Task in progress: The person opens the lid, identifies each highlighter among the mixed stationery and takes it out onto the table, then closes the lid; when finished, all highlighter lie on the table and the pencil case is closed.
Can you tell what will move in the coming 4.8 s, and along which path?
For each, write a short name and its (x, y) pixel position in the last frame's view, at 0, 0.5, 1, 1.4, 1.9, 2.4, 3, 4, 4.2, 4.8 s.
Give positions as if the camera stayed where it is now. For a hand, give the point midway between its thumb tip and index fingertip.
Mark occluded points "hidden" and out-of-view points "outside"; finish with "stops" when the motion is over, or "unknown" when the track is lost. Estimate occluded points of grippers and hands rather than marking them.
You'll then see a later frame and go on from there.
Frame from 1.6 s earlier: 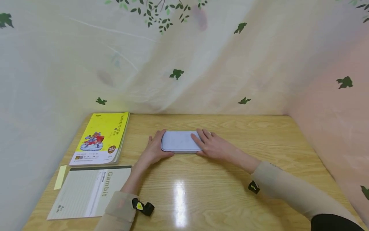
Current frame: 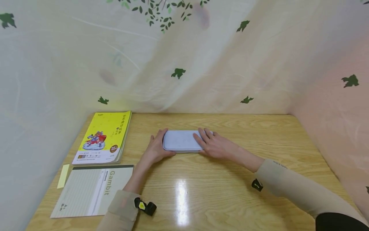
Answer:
light blue pencil case: (187, 141) (187, 141) (187, 141) (188, 141) (189, 140) (189, 137) (189, 134) stops
right hand: (197, 144) (198, 144) (198, 142) (198, 137) (198, 131) (200, 123) (201, 117) (203, 114) stops

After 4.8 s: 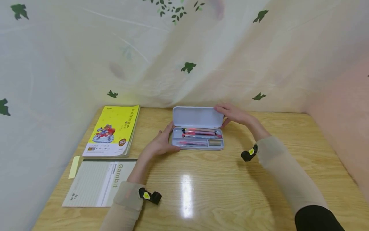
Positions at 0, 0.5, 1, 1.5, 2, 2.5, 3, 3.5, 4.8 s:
right hand: (213, 110) (214, 111) (215, 110) (218, 107) (221, 114) (210, 128) (206, 135) stops

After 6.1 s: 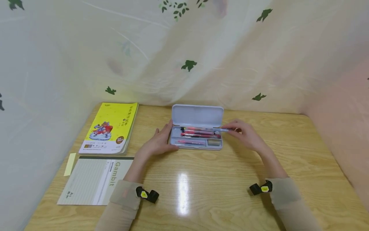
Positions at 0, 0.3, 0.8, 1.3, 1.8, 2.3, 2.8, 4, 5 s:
blue highlighter: (217, 130) (233, 130) (243, 130) (243, 132) (243, 133) (243, 133) (243, 133) (247, 133) (247, 133)
right hand: (226, 130) (242, 130) (251, 131) (251, 132) (250, 133) (250, 133) (250, 134) (250, 132) (215, 122)

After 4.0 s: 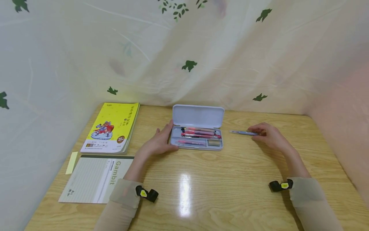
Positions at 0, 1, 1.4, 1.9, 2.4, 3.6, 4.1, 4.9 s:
right hand: (250, 133) (215, 123) (206, 128) (205, 132) stops

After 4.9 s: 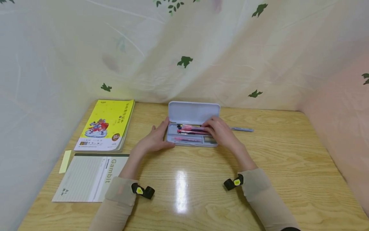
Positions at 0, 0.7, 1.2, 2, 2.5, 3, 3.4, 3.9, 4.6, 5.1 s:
pink highlighter: (195, 128) (203, 128) (225, 128) (239, 134) (239, 135) (239, 135) (239, 136) (239, 136) (239, 136) (233, 136)
right hand: (204, 128) (213, 128) (235, 129) (247, 135) (248, 136) (248, 137) (247, 137) (247, 138) (248, 135) (224, 125)

